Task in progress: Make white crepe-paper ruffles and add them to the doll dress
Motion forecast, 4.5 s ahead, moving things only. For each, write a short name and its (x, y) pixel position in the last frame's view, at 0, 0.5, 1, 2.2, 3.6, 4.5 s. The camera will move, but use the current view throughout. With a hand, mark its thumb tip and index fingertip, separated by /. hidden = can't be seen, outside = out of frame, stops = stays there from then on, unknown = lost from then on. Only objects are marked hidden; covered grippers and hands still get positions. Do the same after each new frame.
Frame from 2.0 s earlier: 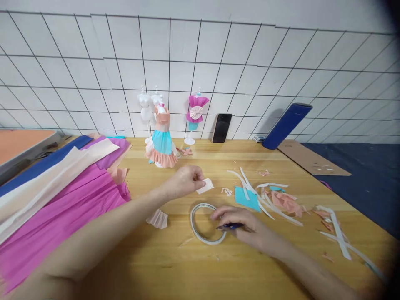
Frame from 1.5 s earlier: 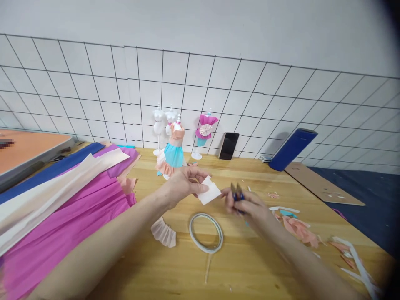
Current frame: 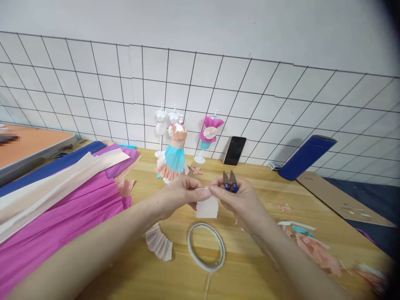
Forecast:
white crepe-paper strip: (207, 205) (212, 190) (207, 182) (196, 176) (207, 188) (208, 204)
blue thread snips: (230, 183) (242, 172) (241, 172) (221, 183) (233, 180) (220, 188)
left hand: (216, 190)/(209, 199) (198, 166)/(219, 198) (203, 185)/(200, 188) (200, 177)/(200, 176) (198, 182)/(193, 174) (213, 194)/(201, 202)
right hand: (209, 186)/(214, 189) (223, 172)/(229, 178) (224, 172)/(228, 176) (205, 186)/(207, 188) (223, 188)/(229, 189) (205, 195)/(207, 196)

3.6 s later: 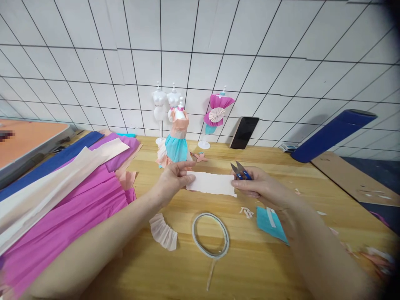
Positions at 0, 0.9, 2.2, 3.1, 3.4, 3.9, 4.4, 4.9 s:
white crepe-paper strip: (211, 183) (212, 206) hidden (246, 293) (242, 299) outside (257, 299) (264, 295)
roll of white double-sided tape: (210, 235) (210, 235) (210, 235) (210, 235) (209, 249) (218, 252) (217, 255) (225, 259)
blue thread snips: (241, 173) (227, 185) hidden (245, 261) (235, 267) (256, 262) (256, 260) (264, 254)
left hand: (201, 177)/(196, 166) (218, 195)/(205, 200) (171, 221)/(172, 233) (194, 272)/(196, 286) (191, 271)/(193, 279) (193, 255)/(199, 268) (188, 263)/(195, 280) (207, 264)/(210, 248)
right hand: (229, 183)/(236, 183) (209, 194)/(212, 193) unknown

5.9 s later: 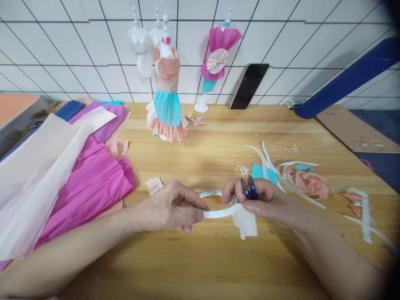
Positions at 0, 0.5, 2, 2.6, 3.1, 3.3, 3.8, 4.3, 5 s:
white crepe-paper strip: (246, 223) (235, 219) (268, 219) (293, 230) (223, 207) (216, 199) (212, 203) (206, 200) (201, 193)
roll of white double-sided tape: (216, 204) (208, 199) (200, 184) (187, 158) (195, 178) (192, 174) (188, 173) (186, 172) (185, 171)
blue thread snips: (249, 189) (243, 188) (290, 175) (314, 182) (241, 184) (234, 180) (226, 187) (221, 188) (208, 198)
left hand: (205, 219)/(209, 222) (206, 210)/(202, 215) (178, 172)/(177, 184) (178, 158)/(176, 169) (197, 186)/(196, 193) (196, 185)/(197, 191) (191, 186)/(196, 188) (191, 186)/(198, 192) (191, 197)/(198, 196)
right hand: (245, 205)/(242, 207) (237, 203)/(238, 206) (285, 198)/(278, 201) (300, 211)/(295, 214) (214, 188)/(232, 198) (211, 183)/(222, 193) (205, 184)/(204, 181) (202, 185)/(204, 187) (203, 184)/(204, 193)

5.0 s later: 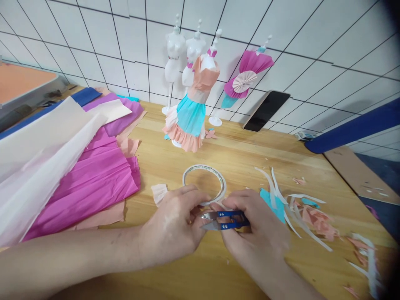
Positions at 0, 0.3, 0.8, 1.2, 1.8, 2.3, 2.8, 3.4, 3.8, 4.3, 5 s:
white crepe-paper strip: (218, 213) (217, 210) (214, 204) (214, 206) (206, 222) (210, 230) (214, 213) stops
roll of white double-sided tape: (204, 185) (208, 187) (203, 183) (210, 177) (215, 186) (220, 190) (215, 178) (211, 179) (203, 179) (203, 183) (203, 187)
blue thread snips: (226, 220) (226, 217) (249, 208) (258, 186) (218, 226) stops
left hand: (206, 215)/(213, 214) (222, 210)/(219, 210) (216, 198)/(208, 197) (203, 187)/(198, 192) (199, 200)/(203, 203) (202, 205)/(206, 206) (204, 193)/(203, 195) (216, 200)/(217, 209) (209, 194)/(209, 202) (207, 198)/(208, 202) (209, 200)/(210, 206)
right hand: (220, 203)/(223, 213) (224, 205)/(224, 215) (227, 199)/(228, 203) (244, 189)/(240, 195) (243, 184)/(235, 175) (276, 161)/(286, 183) (294, 161)/(296, 163) (226, 226)/(211, 208) (215, 221)/(216, 216) (220, 206)/(220, 214) (216, 209)/(214, 215)

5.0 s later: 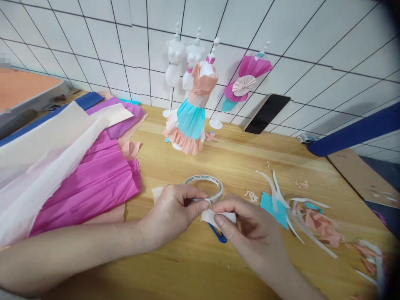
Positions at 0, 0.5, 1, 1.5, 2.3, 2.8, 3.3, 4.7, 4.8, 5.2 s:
white crepe-paper strip: (216, 217) (219, 219) (218, 217) (222, 216) (226, 214) (224, 217) (221, 219) (228, 219) (228, 220) (220, 223)
left hand: (209, 203)/(209, 209) (215, 208)/(212, 209) (211, 205)/(212, 207) (214, 209)/(212, 210) (221, 213)/(211, 212) (218, 210)/(210, 212) (211, 207)/(208, 214) (209, 210)/(207, 216) (209, 210)/(207, 216) (208, 207)/(207, 213)
right hand: (216, 212)/(213, 219) (219, 212)/(213, 219) (219, 214)/(215, 220) (223, 209)/(219, 217) (223, 205)/(221, 217) (219, 208)/(218, 219) (219, 213)/(217, 221) (214, 209)/(216, 221) (213, 209)/(216, 223) (213, 205)/(221, 224)

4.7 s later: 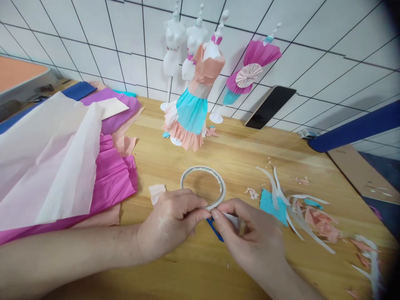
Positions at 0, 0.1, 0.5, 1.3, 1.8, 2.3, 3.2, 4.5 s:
white crepe-paper strip: (230, 221) (230, 221) (221, 224) (221, 215) (221, 216) (220, 217) (224, 214) (223, 214)
right hand: (215, 209)/(217, 223) (214, 209)/(217, 224) (214, 206)/(222, 225) (219, 207)/(220, 215) (220, 210)/(219, 216) (221, 209)/(221, 217) (224, 206)/(226, 216) (225, 205)/(224, 215)

